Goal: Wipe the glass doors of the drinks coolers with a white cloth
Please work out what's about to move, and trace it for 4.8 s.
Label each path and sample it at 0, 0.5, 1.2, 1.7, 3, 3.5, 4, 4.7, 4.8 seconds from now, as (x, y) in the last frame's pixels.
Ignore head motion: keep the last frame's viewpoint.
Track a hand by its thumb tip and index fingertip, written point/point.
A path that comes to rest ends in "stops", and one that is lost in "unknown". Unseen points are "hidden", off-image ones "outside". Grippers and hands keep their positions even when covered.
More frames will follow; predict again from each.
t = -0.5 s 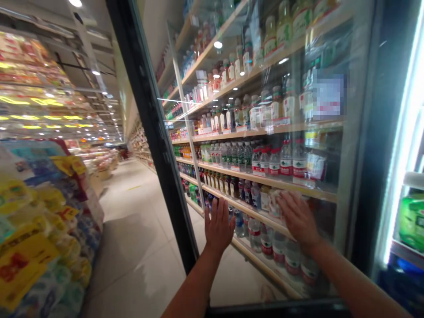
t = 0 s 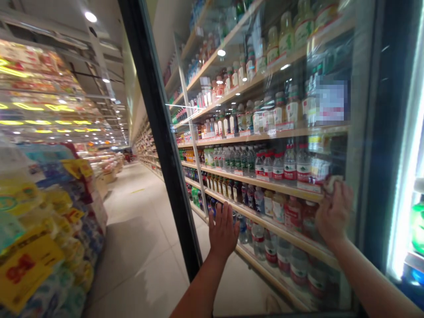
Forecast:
white cloth: (333, 187) (265, 190) (288, 213) (320, 212) (257, 177) (253, 173) (255, 175) (288, 204) (288, 199)
right hand: (325, 199)/(336, 182) (264, 203)/(258, 188) (285, 219)/(278, 204) (313, 219)/(321, 204) (257, 194)/(250, 178) (251, 190)/(244, 175) (255, 190)/(247, 176) (285, 212)/(280, 196) (288, 207)/(283, 191)

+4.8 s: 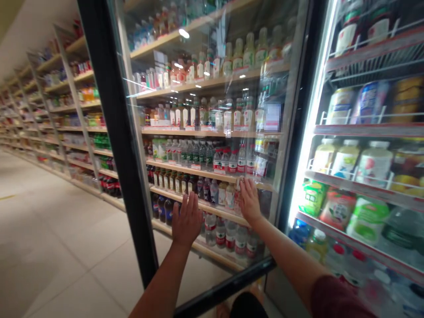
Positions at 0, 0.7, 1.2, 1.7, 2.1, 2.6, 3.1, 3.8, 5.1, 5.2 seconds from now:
white cloth: (244, 187) (278, 184) (242, 161) (227, 209) (214, 203) (219, 193) (220, 189) (221, 193) (226, 197) (230, 192)
right hand: (243, 194)/(241, 181) (271, 188)/(278, 178) (241, 171)/(242, 157) (230, 218)/(218, 211) (216, 212)/(206, 204) (222, 200)/(212, 192) (223, 199)/(213, 189) (224, 200)/(216, 189) (229, 205)/(219, 195) (231, 201)/(223, 190)

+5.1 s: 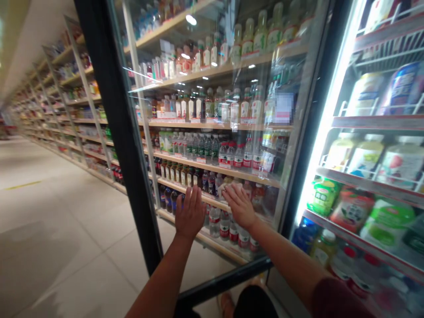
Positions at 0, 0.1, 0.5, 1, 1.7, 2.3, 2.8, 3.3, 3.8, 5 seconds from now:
white cloth: (230, 192) (234, 186) (235, 192) (239, 189) (244, 189) (239, 194) (229, 196) (227, 199) (223, 194) (232, 188)
right hand: (233, 200)/(223, 189) (236, 196)/(227, 185) (235, 201)/(226, 191) (240, 198)/(232, 187) (245, 197)/(240, 186) (239, 203)/(229, 193) (232, 206)/(222, 196) (229, 209)/(219, 199) (225, 206)/(215, 195) (233, 204)/(226, 186)

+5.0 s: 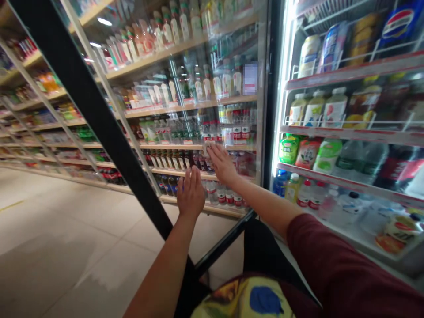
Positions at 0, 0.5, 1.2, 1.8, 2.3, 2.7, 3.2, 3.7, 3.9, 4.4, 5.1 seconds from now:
white cloth: (211, 151) (206, 154) (209, 162) (205, 167) (218, 159) (212, 162) (223, 163) (238, 161) (228, 147) (210, 145) (220, 164)
left hand: (202, 185)/(199, 170) (191, 179)/(185, 161) (192, 179)/(186, 161) (191, 180)/(186, 162) (191, 179)/(186, 161) (192, 179)/(186, 161) (191, 179)/(186, 161) (191, 178)/(185, 161) (191, 178)/(185, 161) (191, 178)/(186, 161) (194, 182)/(188, 165)
right hand: (215, 162)/(206, 150) (207, 166)/(199, 153) (207, 171)/(200, 157) (207, 173)/(196, 165) (216, 163)/(211, 149) (212, 168)/(204, 156) (223, 166)/(220, 152) (235, 164)/(240, 150) (226, 157)/(228, 142) (210, 158)/(204, 144) (219, 169)/(216, 155)

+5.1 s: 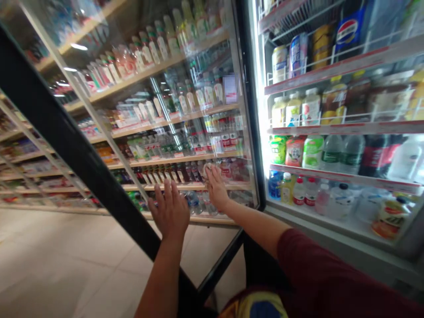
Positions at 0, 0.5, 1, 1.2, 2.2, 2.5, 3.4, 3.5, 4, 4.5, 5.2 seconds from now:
white cloth: (211, 174) (220, 176) (238, 165) (249, 153) (201, 181) (191, 163) (187, 171) (186, 169) (199, 170) (207, 173) (219, 171)
left hand: (184, 196)/(175, 180) (200, 190)/(195, 175) (199, 192)/(195, 178) (199, 192)/(195, 178) (193, 203)/(185, 191) (193, 204)/(185, 191) (186, 209)/(176, 195) stops
right hand: (210, 179)/(205, 166) (218, 181)/(215, 168) (237, 170)/(238, 159) (246, 159)/(249, 150) (202, 186)/(193, 176) (193, 175)/(184, 162) (188, 183)/(180, 173) (189, 181)/(181, 170) (199, 180)/(192, 167) (207, 183)/(201, 169) (218, 179)/(216, 164)

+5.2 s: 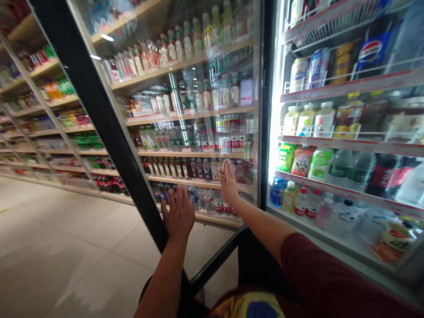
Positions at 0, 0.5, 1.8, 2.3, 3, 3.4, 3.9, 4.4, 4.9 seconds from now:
white cloth: (226, 169) (215, 173) (183, 171) (178, 169) (188, 170) (180, 162) (185, 176) (193, 181) (194, 185)
left hand: (191, 200)/(184, 186) (191, 201)/(184, 186) (191, 182)/(195, 168) (189, 180)/(195, 165) (200, 187)/(201, 172) (193, 179)/(195, 164) (196, 192)/(197, 177) (200, 196)/(204, 183) (198, 201)/(203, 189)
right hand: (224, 177)/(225, 162) (214, 185)/(209, 170) (212, 178)/(216, 163) (213, 180)/(216, 166) (209, 189)/(216, 170) (210, 189)/(216, 171) (214, 186)/(217, 171) stops

